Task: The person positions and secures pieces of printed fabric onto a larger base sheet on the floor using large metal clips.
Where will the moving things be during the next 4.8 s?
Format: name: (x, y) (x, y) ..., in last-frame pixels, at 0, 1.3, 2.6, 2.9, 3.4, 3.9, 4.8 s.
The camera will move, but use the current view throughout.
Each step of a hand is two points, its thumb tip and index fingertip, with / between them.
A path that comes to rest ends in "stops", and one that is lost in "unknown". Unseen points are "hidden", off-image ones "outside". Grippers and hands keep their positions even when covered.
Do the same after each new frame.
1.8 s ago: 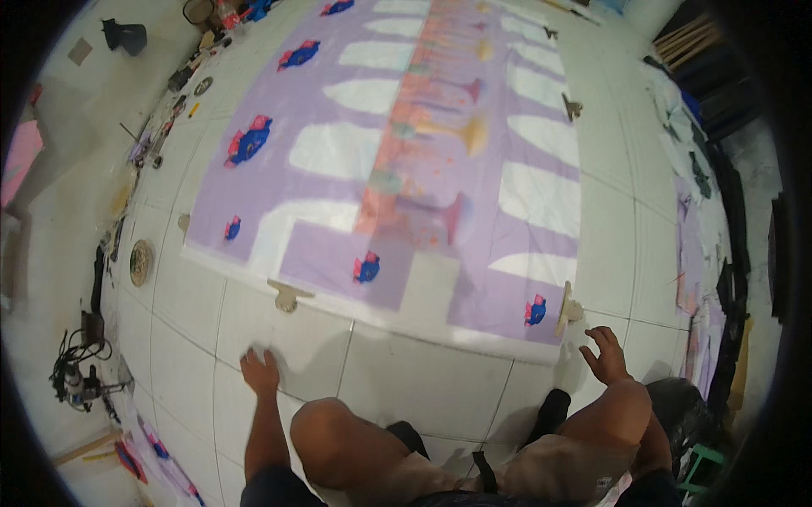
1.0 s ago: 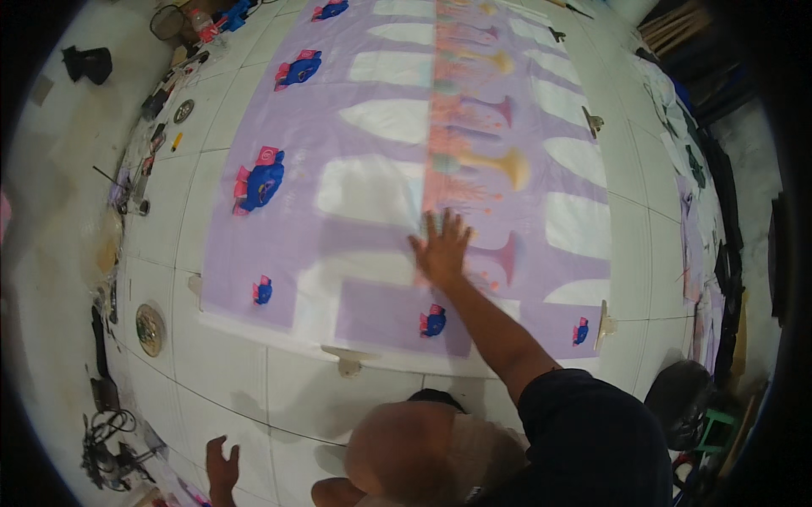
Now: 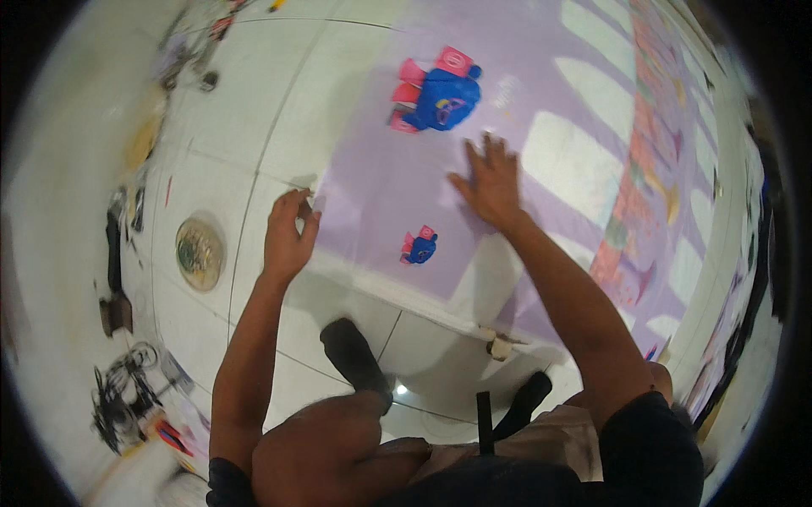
large metal clip: (500, 345) (503, 339) (515, 395) (518, 394) (521, 397) hidden hidden
large metal clip: (306, 186) (300, 204) (316, 207) (314, 208) (275, 190) (267, 190) (267, 190)
purple printed fabric sheet: (596, 152) (596, 152) (596, 152) (596, 152) (596, 152) (596, 152) (587, 118)
left hand: (315, 214)/(305, 189) (285, 215)/(287, 198) (314, 200)/(308, 203) (315, 204)/(310, 199) (271, 189)/(263, 170) (363, 296)/(359, 251) (325, 270)/(320, 255)
right hand: (455, 176)/(472, 142) (510, 337)/(502, 339) (527, 406)/(516, 399) (534, 405)/(525, 400) (540, 404)/(539, 404) (482, 333)/(505, 310) (480, 336)/(504, 313)

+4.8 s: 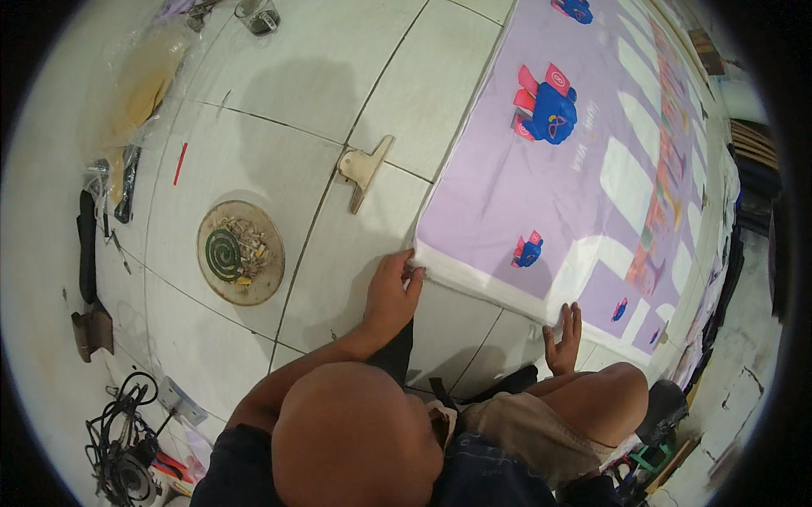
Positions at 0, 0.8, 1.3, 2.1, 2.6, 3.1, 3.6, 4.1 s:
purple printed fabric sheet: (634, 146) (631, 174) stops
left hand: (422, 273)/(411, 255) (434, 269)/(441, 237) (442, 258)/(452, 216) (450, 220)/(472, 183) (450, 226)/(469, 185) (448, 245)/(472, 207) (444, 246)/(471, 198) (441, 244)/(478, 191)
right hand: (546, 329)/(567, 306) (542, 331)/(565, 308) (530, 329)/(558, 307) (519, 328)/(546, 302) (518, 328)/(546, 302) (523, 325)/(550, 298) (576, 312)/(594, 299) (607, 262)/(623, 258)

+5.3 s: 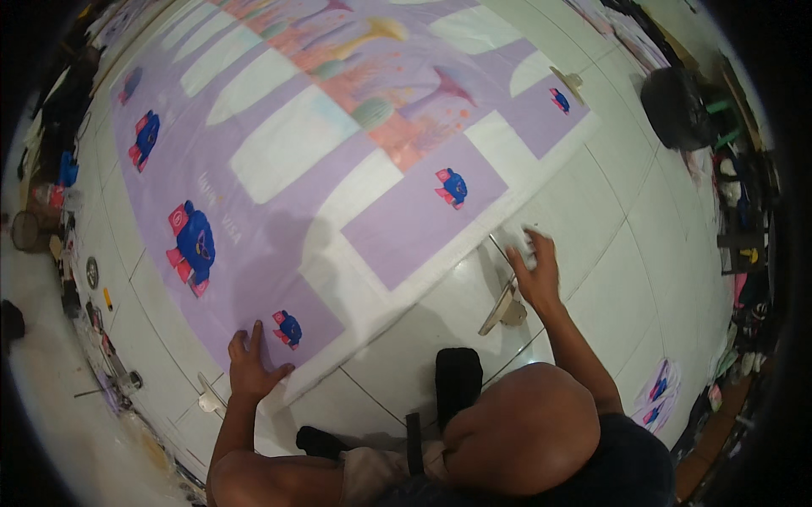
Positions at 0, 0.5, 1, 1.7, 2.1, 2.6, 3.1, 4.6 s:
large metal clip: (505, 309) (505, 297) (495, 293) (483, 271) (463, 241) (466, 248) stops
purple printed fabric sheet: (298, 89) (298, 89) (298, 89) (298, 89) (298, 89) (298, 89) (298, 89) (259, 134)
left hand: (289, 371)/(256, 323) (293, 368)/(259, 321) (292, 367)/(259, 320) (291, 367)/(259, 319) (291, 367)/(258, 321) (296, 366)/(264, 318) (305, 354)/(269, 313) (285, 392)/(279, 393)
right hand: (508, 252)/(524, 230) (516, 308)/(520, 313) (510, 292)/(522, 287) (505, 280)/(498, 291) (486, 249)/(476, 261) (489, 242)/(503, 238) (315, 300)/(297, 265) (290, 353)/(261, 324)

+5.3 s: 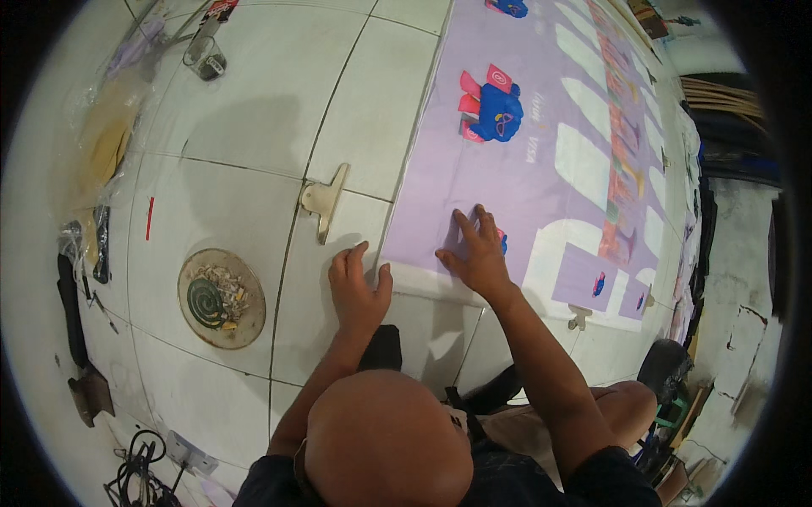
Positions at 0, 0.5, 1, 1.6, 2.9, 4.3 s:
large metal clip: (325, 200) (325, 200) (327, 194) (339, 222) (389, 222) (441, 232)
left hand: (386, 269)/(370, 249) (400, 274)/(398, 249) (328, 209)/(304, 188) (323, 222)/(313, 209) (371, 216)/(363, 217) (349, 318)/(324, 282)
right hand: (444, 256)/(460, 213) (430, 260)/(437, 220) (420, 260)/(430, 222) (416, 259)/(427, 221) (417, 260)/(427, 222) (574, 428)/(571, 405)

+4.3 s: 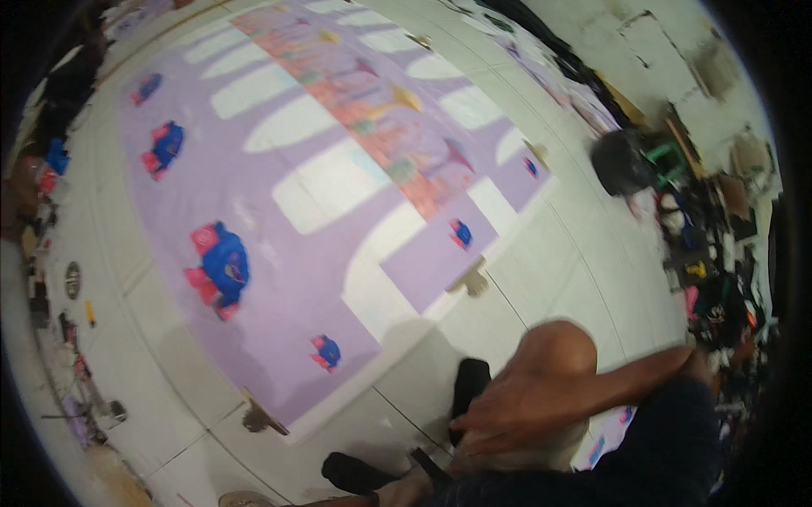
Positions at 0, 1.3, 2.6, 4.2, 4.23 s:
left hand: outside/(233, 501) (529, 501)/(488, 492) (643, 166)/(648, 186) outside outside
right hand: (479, 458)/(465, 436) (703, 381)/(681, 392) (651, 117)/(647, 124) outside outside

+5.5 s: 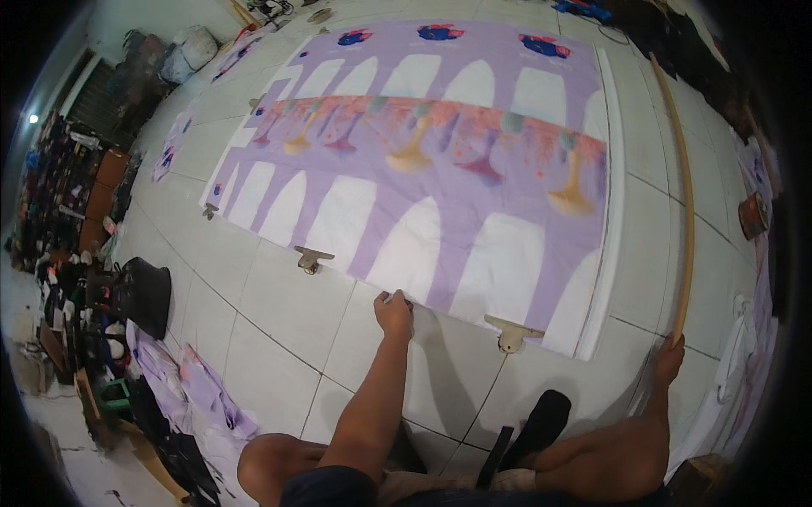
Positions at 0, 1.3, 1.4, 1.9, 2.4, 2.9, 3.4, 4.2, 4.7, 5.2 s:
long wooden stick: (686, 196) (522, 198) (541, 186) (468, 187) (418, 223) (474, 157) (460, 147) (412, 223) (528, 174) (636, 197)
left hand: (400, 288)/(388, 290) (397, 290)/(369, 274) (397, 290)/(370, 274) (393, 290)/(369, 277) (393, 276)/(360, 264) (392, 285)/(364, 269) (390, 288)/(365, 274) (391, 286)/(366, 273) (387, 284)/(360, 270) (401, 281)/(374, 283)
right hand: (674, 336)/(684, 333) (622, 336)/(632, 313) (627, 332)/(637, 311) (586, 323)/(594, 298) (550, 315)/(553, 289) (556, 291)/(565, 266) (543, 234)/(543, 211) (550, 305)/(547, 283) (591, 320)/(600, 296) (633, 352)/(649, 336)

